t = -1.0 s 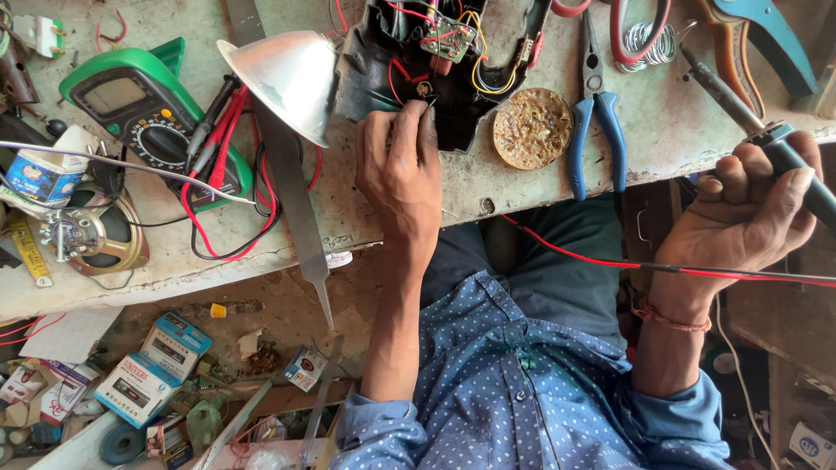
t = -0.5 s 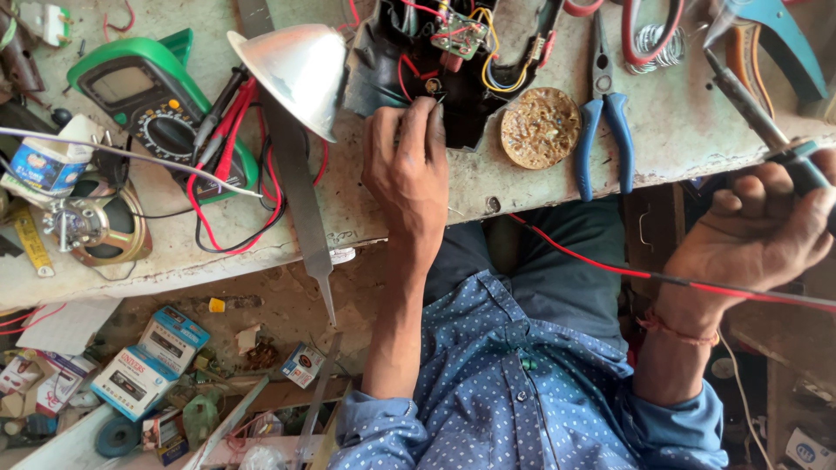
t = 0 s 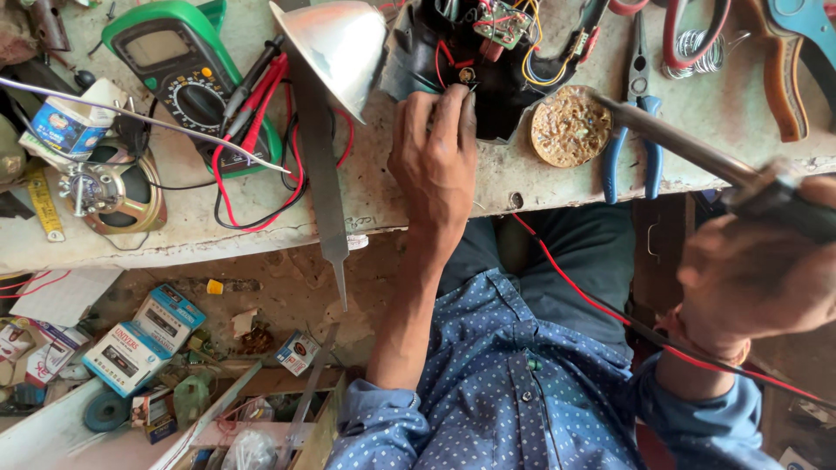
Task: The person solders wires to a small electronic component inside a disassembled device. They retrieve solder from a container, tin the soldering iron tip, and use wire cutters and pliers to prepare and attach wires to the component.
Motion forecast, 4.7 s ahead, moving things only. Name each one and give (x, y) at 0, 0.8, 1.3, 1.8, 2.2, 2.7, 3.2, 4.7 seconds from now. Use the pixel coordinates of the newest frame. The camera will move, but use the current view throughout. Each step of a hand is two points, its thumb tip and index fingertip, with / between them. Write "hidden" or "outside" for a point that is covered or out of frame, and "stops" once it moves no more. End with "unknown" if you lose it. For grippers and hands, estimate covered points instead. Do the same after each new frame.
soldering iron with black handle: (771, 193) (700, 147) (804, 183) (704, 208) (673, 212) (657, 212) (647, 219) (679, 234)
left hand: (471, 100)/(464, 89) (471, 100)/(464, 88) (472, 101)/(465, 89) (471, 100)/(464, 89) (472, 99)/(465, 88) (473, 100)/(465, 90) (472, 100)/(465, 89) (452, 108)/(445, 84)
right hand: outside/(794, 195) (765, 155)/(727, 160) outside/(803, 204) (720, 236)/(725, 213) (674, 238)/(691, 214) (658, 240)/(670, 217) (651, 247)/(659, 223) (667, 279)/(697, 246)

